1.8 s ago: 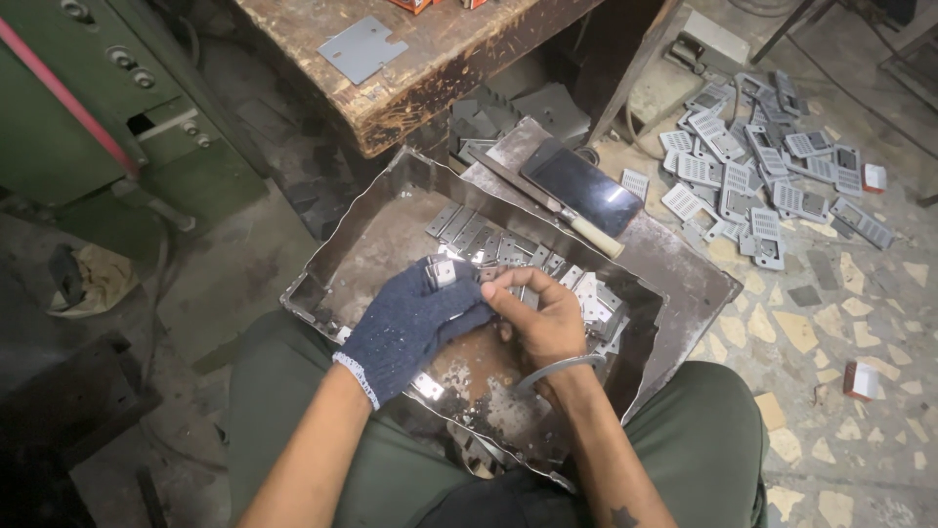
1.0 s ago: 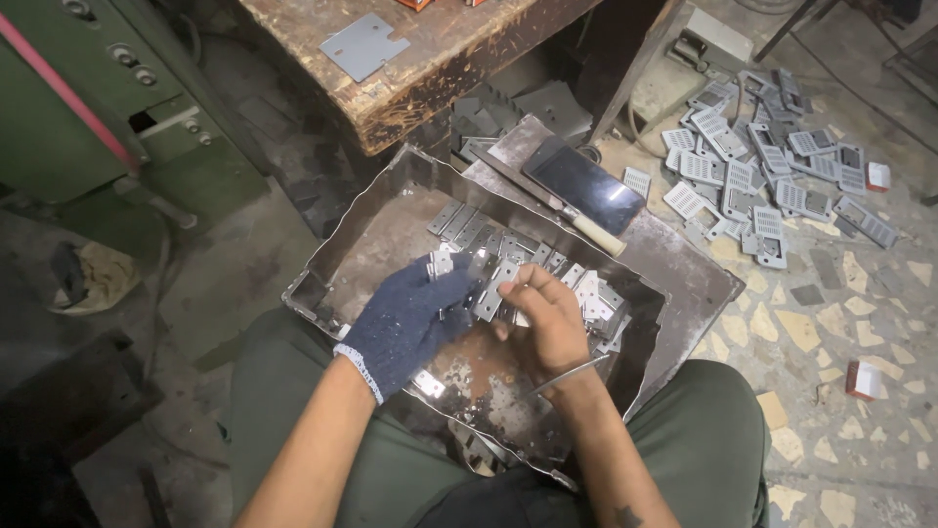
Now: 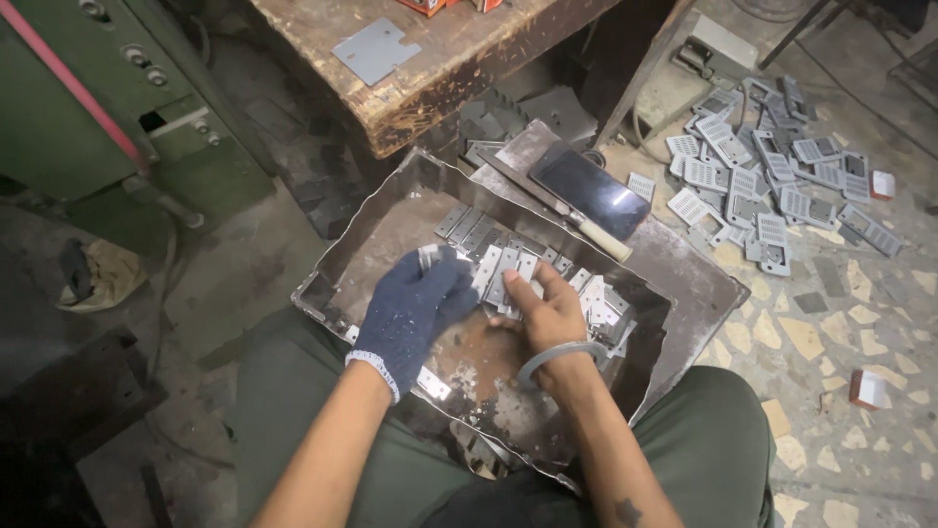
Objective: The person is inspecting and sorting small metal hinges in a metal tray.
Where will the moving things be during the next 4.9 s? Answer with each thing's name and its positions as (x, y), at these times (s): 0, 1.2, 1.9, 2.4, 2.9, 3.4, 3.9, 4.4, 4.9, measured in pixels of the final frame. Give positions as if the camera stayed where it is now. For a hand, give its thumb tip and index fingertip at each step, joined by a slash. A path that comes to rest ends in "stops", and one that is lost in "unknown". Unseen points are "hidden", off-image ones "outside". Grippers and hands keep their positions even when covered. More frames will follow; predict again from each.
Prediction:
bunch of small metal hinges: (429, 260) (407, 250) (455, 271) (461, 270) (448, 265) (469, 278) (459, 264) hidden hidden
small silver hinge: hidden hidden hidden hidden hidden (500, 270) (526, 284) hidden hidden
small silver hinge: hidden hidden hidden hidden hidden hidden hidden (505, 268) (505, 287)
left hand: (460, 281)/(461, 263) (426, 262)/(431, 250) (479, 279)/(492, 280) (477, 290)/(489, 288) (465, 280)/(480, 267) (488, 296)/(502, 286) (454, 280)/(467, 265) (481, 288)/(497, 276) (476, 286)/(488, 282)
right hand: (508, 276)/(503, 267) (493, 255)/(502, 239) (502, 279)/(491, 277) (502, 285)/(496, 282) (528, 272)/(526, 248) (504, 284)/(504, 277) (542, 270)/(533, 264) (508, 281)/(500, 280) (519, 278)/(508, 284)

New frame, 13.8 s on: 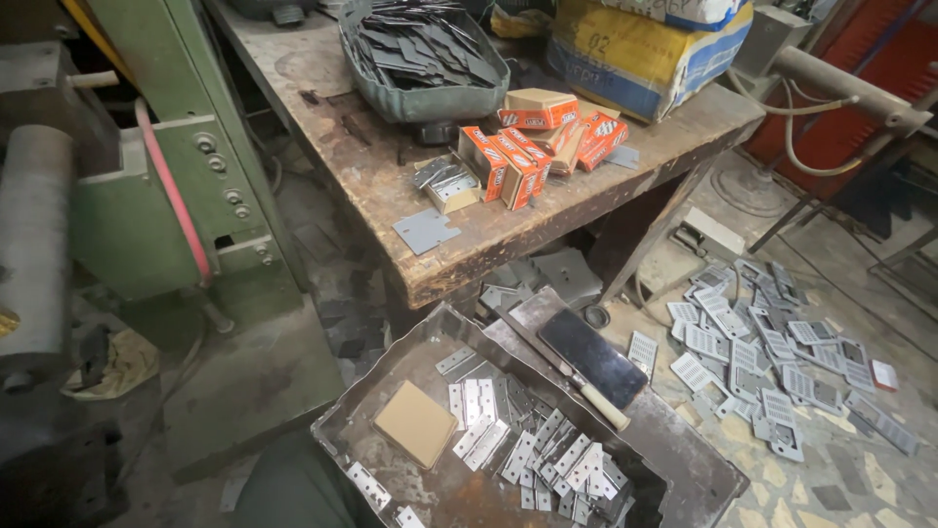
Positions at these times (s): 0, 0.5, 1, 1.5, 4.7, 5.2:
small tan cardboard box: (416, 422) (416, 422) (429, 416) (436, 406) hidden hidden

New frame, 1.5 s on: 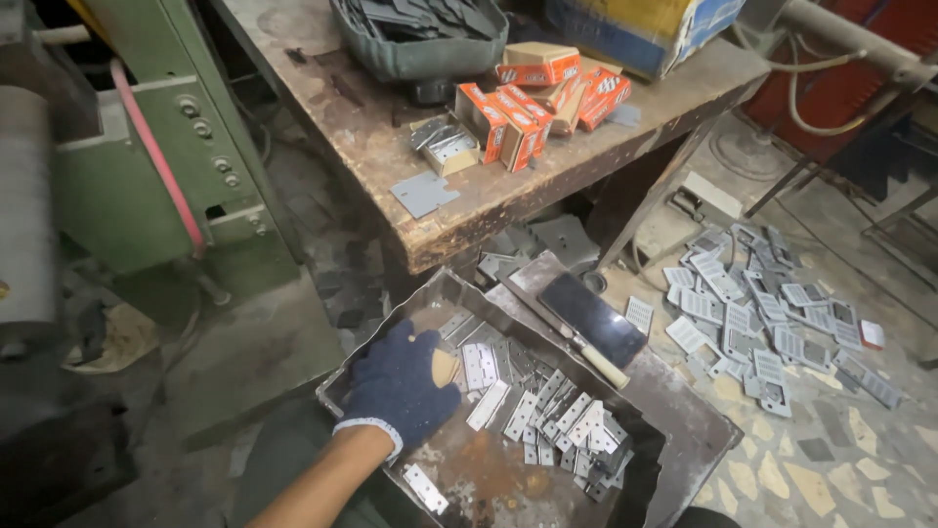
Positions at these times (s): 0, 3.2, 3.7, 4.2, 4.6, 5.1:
stack of small metal hinges: hidden hidden hidden (421, 336) (482, 408) (500, 445)
left hand: (452, 392)/(429, 336) (418, 382)/(405, 366) (414, 364)/(406, 350) (423, 342)/(410, 313) (487, 371)/(502, 378) (508, 414)/(526, 383)

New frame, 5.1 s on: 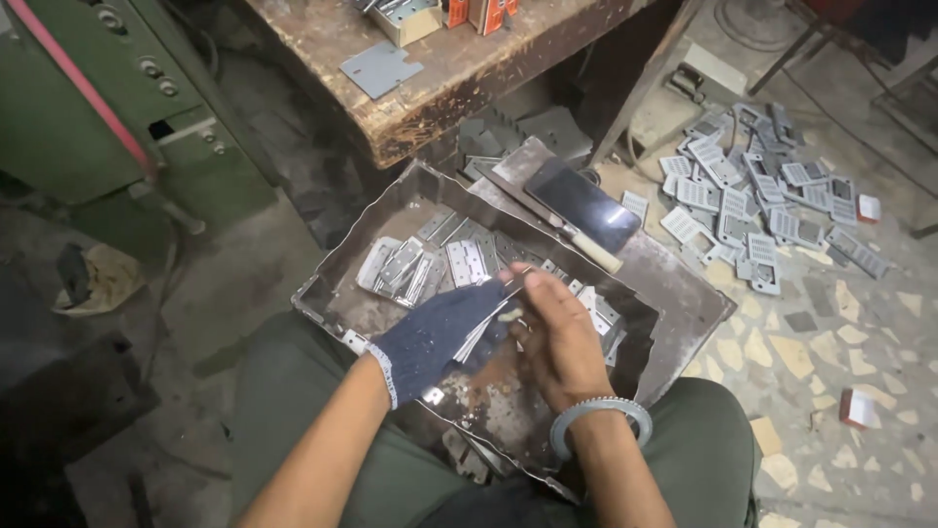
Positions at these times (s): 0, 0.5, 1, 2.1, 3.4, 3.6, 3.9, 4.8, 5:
stack of small metal hinges: (482, 329) (468, 320) (466, 309) (473, 327) (460, 317) (458, 325) (463, 331) (468, 287) (461, 313)
small silver hinge: hidden hidden hidden (507, 294) (497, 294) (497, 289) (503, 282) (532, 294) hidden
left hand: (489, 297)/(508, 266) (494, 291)/(498, 283) (501, 290)/(503, 295) (481, 295)/(501, 290) (480, 291)/(487, 280) (478, 290)/(486, 282) (493, 297)/(501, 290) (459, 302)/(472, 273) (473, 290)/(487, 274)
right hand: (529, 283)/(515, 274) (530, 281)/(520, 279) (525, 283)/(517, 283) (522, 289)/(519, 290) (520, 292)/(510, 282) (511, 294)/(507, 293) (514, 290)/(503, 282) (540, 293)/(550, 274) (532, 291)/(524, 276)

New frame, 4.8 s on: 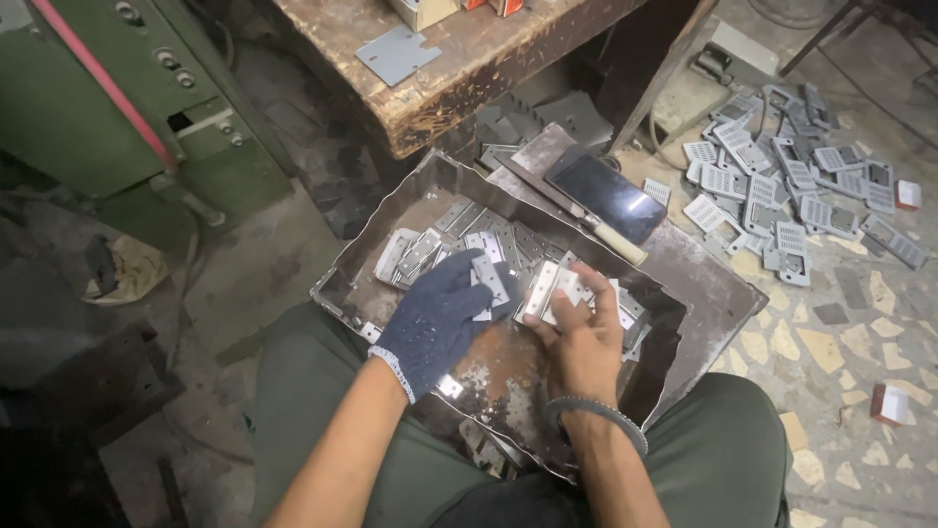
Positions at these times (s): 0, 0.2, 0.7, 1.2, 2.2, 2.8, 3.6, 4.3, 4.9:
stack of small metal hinges: (488, 285) (481, 312) (482, 332) (482, 293) hidden hidden hidden hidden hidden
left hand: (478, 300)/(492, 270) (494, 288)/(507, 271) (515, 298)/(524, 286) (475, 294)/(488, 260) (517, 305)/(523, 283) (506, 296)/(513, 286) (428, 270)/(408, 258) (496, 304)/(500, 282) (511, 306)/(515, 293)
right hand: (563, 292)/(574, 272) (555, 289)/(546, 273) (530, 291)/(526, 289) (564, 290)/(563, 286) (532, 297)/(528, 286) (547, 295)/(534, 288) (574, 293)/(582, 269) (521, 298)/(516, 286) (522, 302)/(531, 271)

